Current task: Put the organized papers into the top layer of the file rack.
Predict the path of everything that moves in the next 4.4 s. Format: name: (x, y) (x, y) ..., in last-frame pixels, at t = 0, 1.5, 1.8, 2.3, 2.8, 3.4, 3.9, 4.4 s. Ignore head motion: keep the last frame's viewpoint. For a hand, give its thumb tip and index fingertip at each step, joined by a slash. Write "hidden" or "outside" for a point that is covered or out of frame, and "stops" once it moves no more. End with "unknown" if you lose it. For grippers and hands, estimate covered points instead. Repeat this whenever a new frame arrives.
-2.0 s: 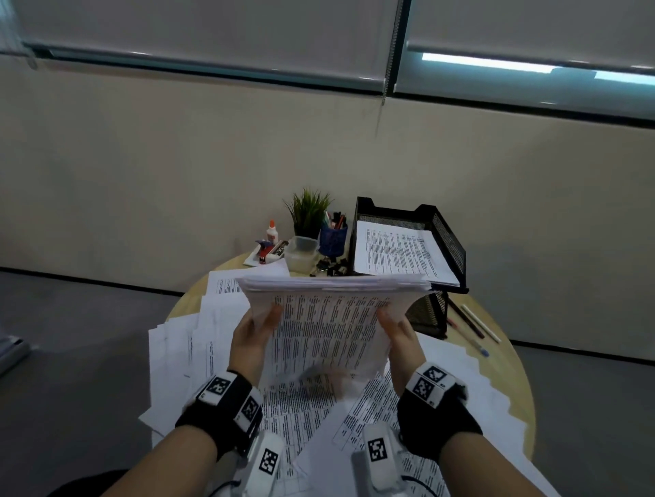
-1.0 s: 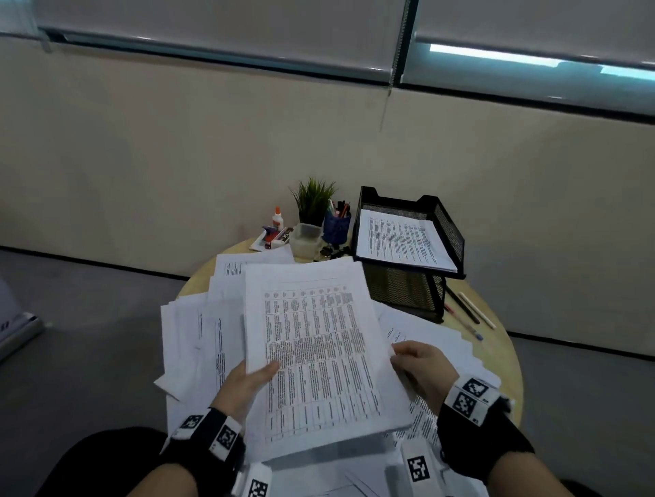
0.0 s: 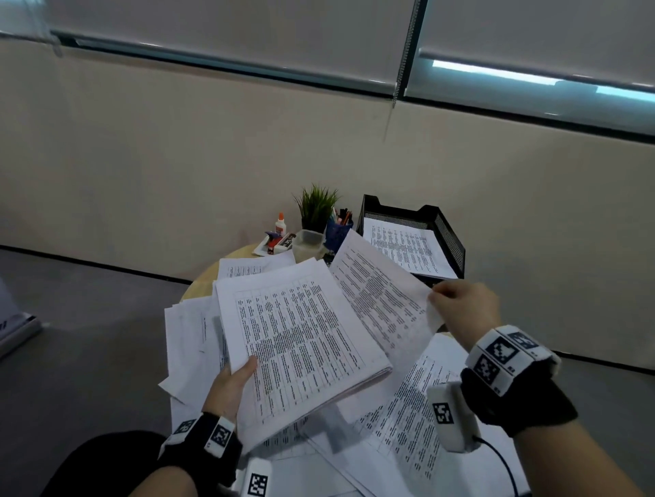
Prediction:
stack of printed papers: (299, 343) (319, 357) (293, 340) (250, 317) (251, 315) (254, 316) (296, 338) (344, 376)
left hand: (257, 355)/(258, 350) (295, 374)/(287, 354) (265, 360)/(261, 342) (220, 343)/(215, 327) (220, 342)/(216, 327) (223, 341)/(221, 326) (266, 361)/(265, 341) (311, 380)/(305, 360)
right hand: (435, 293)/(424, 296) (366, 394)/(373, 355) (367, 384)/(369, 385) (360, 484)/(367, 402) (424, 369)/(427, 375) (313, 411)/(308, 414) (378, 363)/(364, 368) (391, 401)/(378, 387)

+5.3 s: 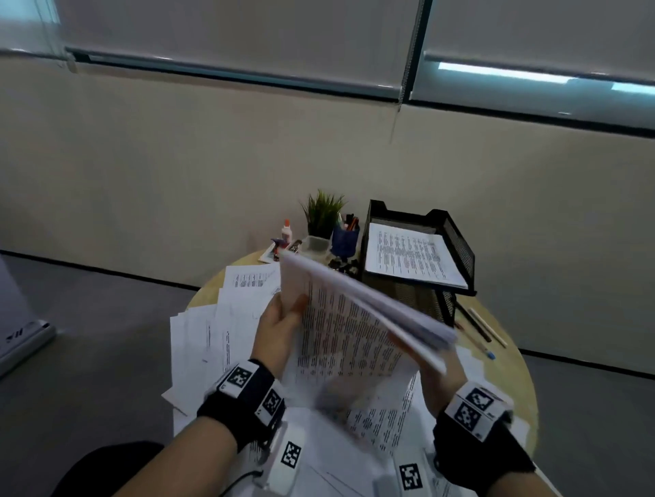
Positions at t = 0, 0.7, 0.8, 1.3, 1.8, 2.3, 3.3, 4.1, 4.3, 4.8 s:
stack of printed papers: (353, 333) (364, 308) (362, 315) (363, 318) (359, 323) (364, 323) (370, 324) (372, 324) (372, 324) (377, 330)
left hand: (306, 292)/(307, 284) (309, 278)/(314, 274) (308, 283)/(316, 281) (308, 292)/(319, 290) (304, 282)/(317, 287) (303, 278)/(316, 280) (349, 249)/(321, 232) (357, 278)/(353, 269) (354, 277)/(353, 277) (338, 266)/(335, 235)
right hand: (398, 333)/(395, 328) (396, 305)/(400, 301) (394, 311)/(400, 306) (425, 293)/(449, 246) (428, 296)/(422, 275) (401, 318)/(401, 309) (400, 310)/(401, 301) (401, 310)/(402, 303) (401, 311)/(400, 302) (406, 314)/(397, 301)

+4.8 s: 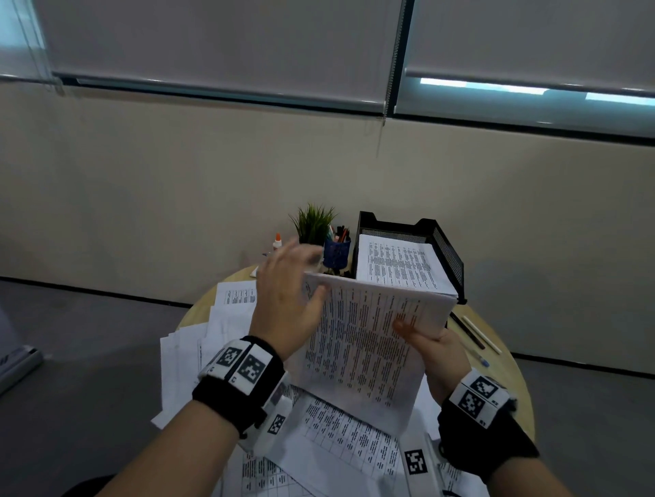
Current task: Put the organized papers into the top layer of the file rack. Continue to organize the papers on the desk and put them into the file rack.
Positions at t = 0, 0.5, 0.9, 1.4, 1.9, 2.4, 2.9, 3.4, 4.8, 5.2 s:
stack of printed papers: (366, 345) (364, 326) (361, 334) (365, 331) (395, 298) (409, 247) (409, 244) (401, 261) stops
loose bundle of printed sheets: hidden hidden hidden hidden hidden (363, 390) (363, 390) (363, 390) (366, 423) (401, 434)
left hand: (326, 282)/(321, 251) (317, 277)/(319, 268) (313, 301)/(317, 296) (322, 342)/(320, 329) (339, 346)/(343, 325) (366, 272)/(371, 259) (372, 258)/(376, 262) (365, 275)/(358, 279) (317, 436)/(323, 413) (291, 413)/(283, 391)
right hand: (394, 328)/(387, 314) (402, 313)/(397, 296) (387, 334)/(394, 321) (382, 354)/(391, 341) (418, 314)/(423, 307) (450, 291)/(456, 254) (447, 280)/(448, 242) (442, 285)/(450, 282) (406, 446)/(442, 422) (464, 450)/(463, 451)

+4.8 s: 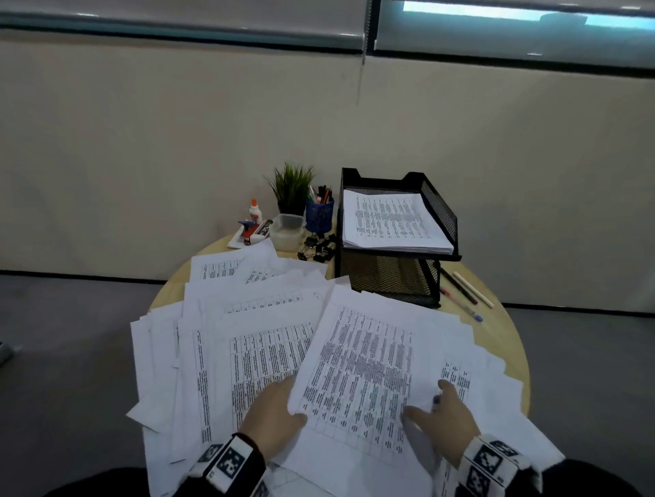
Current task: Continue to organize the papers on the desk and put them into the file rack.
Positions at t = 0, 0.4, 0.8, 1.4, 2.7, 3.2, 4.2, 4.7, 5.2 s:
loose bundle of printed sheets: (360, 384) (396, 391) (404, 394) (388, 390) (387, 383) (342, 383) (352, 390) (371, 396) (389, 394)
left hand: (311, 412)/(315, 387) (281, 390)/(271, 367) (253, 394)/(211, 370) (223, 349)/(220, 358) (214, 313)/(216, 305) (271, 364)/(270, 362) (300, 397)/(299, 370) (326, 410)/(328, 392) (323, 394)/(307, 371)
right hand: (405, 411)/(439, 382) (463, 409)/(463, 410) (459, 426)/(472, 419) (438, 426)/(452, 402) (428, 388)/(433, 393) (427, 425)/(434, 404) (452, 410)/(470, 405) (440, 423)/(440, 411) (469, 410)/(463, 401)

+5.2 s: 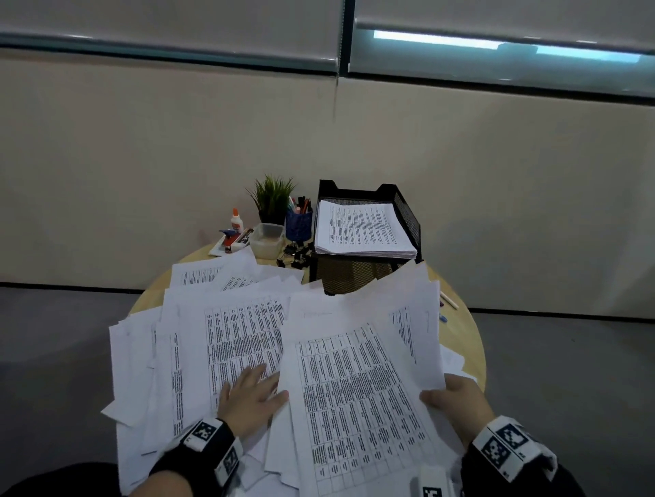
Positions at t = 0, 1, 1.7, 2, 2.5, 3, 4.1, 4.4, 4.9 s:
loose bundle of printed sheets: (363, 395) (437, 276) (331, 371) (332, 389) (339, 389) (321, 373) (311, 251) (309, 275) (311, 267)
left hand: (291, 388)/(279, 369) (293, 319)/(291, 333) (244, 365)/(258, 392) (250, 365)/(245, 360) (280, 365)/(276, 365) (283, 361)/(262, 358) (267, 239)/(251, 233) (258, 251)/(251, 246) (249, 226)/(239, 222)
right hand: (424, 399)/(420, 391) (524, 288)/(525, 289) (394, 387)/(388, 373) (389, 393)/(391, 392) (384, 401)/(382, 386) (374, 405)/(362, 382) (351, 266)/(357, 258) (349, 274)/(353, 268) (345, 253)/(354, 246)

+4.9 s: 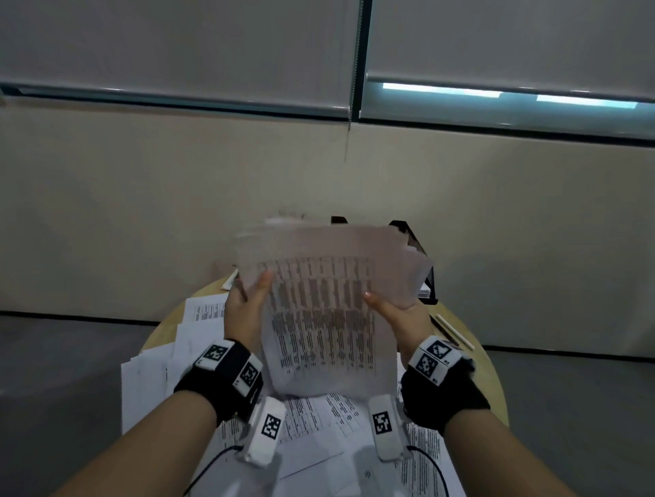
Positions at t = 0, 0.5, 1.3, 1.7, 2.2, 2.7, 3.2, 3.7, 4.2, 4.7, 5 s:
loose bundle of printed sheets: (327, 309) (331, 317) (327, 314) (335, 314) (331, 315) (332, 352) (285, 394) (273, 399) (291, 405) (281, 404) (277, 408)
left hand: (268, 269)/(257, 263) (288, 291)/(284, 286) (292, 292)/(285, 284) (295, 306)/(291, 293) (291, 349)/(290, 339) (249, 357)/(255, 369) (207, 409)/(192, 413) (222, 417)/(231, 417) (244, 424)/(250, 400) (242, 407)/(245, 399) (236, 402)/(213, 406)
right hand: (362, 296)/(370, 288) (359, 310)/(366, 297) (397, 270)/(387, 226) (367, 308)/(375, 292) (356, 345)/(359, 335) (368, 356)/(369, 347) (322, 385)/(331, 376) (322, 387)/(321, 375) (333, 394)/(342, 376) (315, 396)/(329, 378) (326, 401)/(334, 394)

